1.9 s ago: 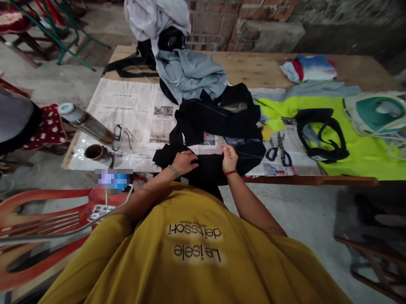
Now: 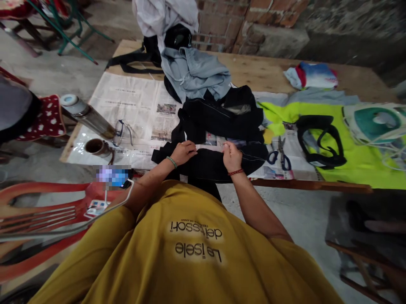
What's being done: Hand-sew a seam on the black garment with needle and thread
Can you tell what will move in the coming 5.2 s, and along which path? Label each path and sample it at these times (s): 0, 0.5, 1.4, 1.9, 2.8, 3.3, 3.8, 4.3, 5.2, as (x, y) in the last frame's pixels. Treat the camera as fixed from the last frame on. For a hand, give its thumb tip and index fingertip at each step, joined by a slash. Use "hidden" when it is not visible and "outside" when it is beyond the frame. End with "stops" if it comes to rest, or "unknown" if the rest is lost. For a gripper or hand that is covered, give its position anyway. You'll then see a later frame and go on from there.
sewing needle with white thread: (224, 145) (223, 147) (225, 147) (225, 148) (219, 156) (210, 158) (214, 164) (214, 160) (208, 159)
left hand: (196, 152)/(195, 153) (205, 162)/(204, 159) (211, 161)/(209, 160) (207, 158)/(212, 158) (207, 162)/(206, 161) (207, 164)/(206, 163) (204, 160)/(205, 161) stops
right hand: (224, 144)/(221, 143) (224, 148)/(220, 146) (229, 148)/(223, 146) (228, 149)/(223, 147) (222, 156)/(216, 154) (212, 158)/(208, 159) (221, 172)/(213, 170) (220, 161)/(213, 159) (215, 160)/(207, 159)

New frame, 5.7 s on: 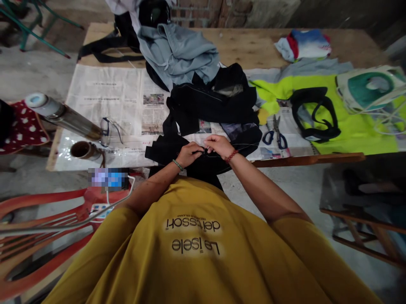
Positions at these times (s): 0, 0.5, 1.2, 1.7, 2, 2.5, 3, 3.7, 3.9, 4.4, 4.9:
sewing needle with white thread: (206, 147) (204, 147) (203, 148) (216, 149) (215, 153) (205, 152) stops
right hand: (203, 142)/(204, 143) (203, 142)/(207, 148) (203, 146)/(207, 152) (220, 146)/(215, 153) (216, 152)/(214, 144) (206, 151)/(206, 157) (206, 153)/(205, 155) stops

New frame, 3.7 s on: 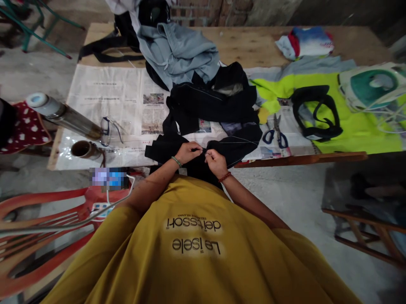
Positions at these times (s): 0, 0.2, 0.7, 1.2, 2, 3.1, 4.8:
sewing needle with white thread: (206, 153) (205, 152) (206, 153) (205, 153) (207, 155) (213, 155) (216, 120)
right hand: (206, 154)/(205, 156) (205, 153)/(204, 157) (206, 154)/(205, 158) (205, 154)/(203, 157) (208, 156)/(205, 157) (217, 158)/(214, 159) (218, 121)/(215, 121)

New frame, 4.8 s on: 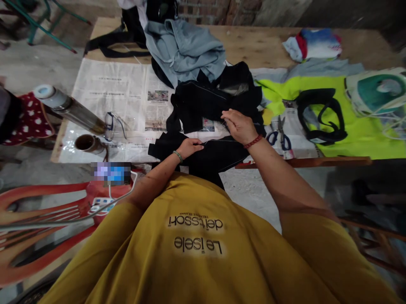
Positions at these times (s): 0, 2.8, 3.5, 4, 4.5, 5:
sewing needle with white thread: (221, 119) (265, 115) (218, 141) (222, 139) stops
left hand: (205, 147)/(202, 148) (203, 149)/(205, 146) (191, 149)/(193, 147) (190, 138)/(191, 138) (159, 131)/(161, 129) (191, 147)/(191, 149)
right hand: (223, 120)/(220, 120) (270, 112)/(261, 115) (218, 142)/(217, 142) (222, 139)/(224, 140) stops

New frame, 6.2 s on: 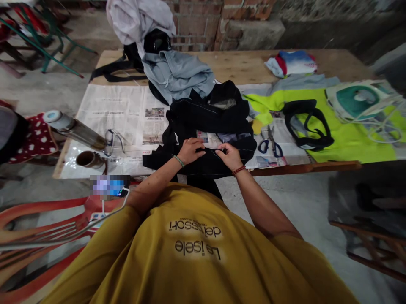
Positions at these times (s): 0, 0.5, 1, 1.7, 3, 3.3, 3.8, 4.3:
sewing needle with white thread: (215, 149) (214, 149) (214, 149) (209, 154) (202, 158) stops
left hand: (204, 152)/(204, 149) (202, 151)/(201, 151) (201, 150)/(200, 148) (196, 154)/(197, 154) (196, 155)/(197, 155) (197, 156)/(198, 156) (198, 157)/(199, 157) (198, 157)/(196, 153)
right hand: (216, 150)/(218, 151) (214, 149)/(216, 149) (215, 149)/(216, 149) (213, 153)/(212, 144) (203, 159)/(200, 161) (202, 159)/(200, 159) stops

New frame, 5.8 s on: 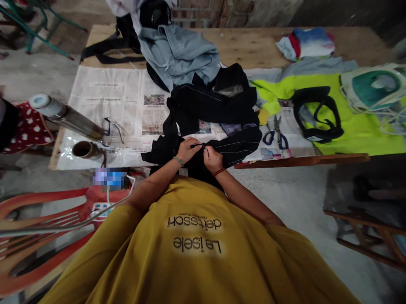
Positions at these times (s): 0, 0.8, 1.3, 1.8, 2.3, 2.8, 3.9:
sewing needle with white thread: (204, 147) (204, 147) (205, 148) (202, 147) (205, 135) (202, 138) (202, 139)
right hand: (204, 149)/(203, 148) (205, 148)/(203, 147) (205, 150)/(204, 151) (202, 148)/(201, 151) (206, 133)/(207, 138) (202, 139)/(203, 139) (202, 139)/(202, 138)

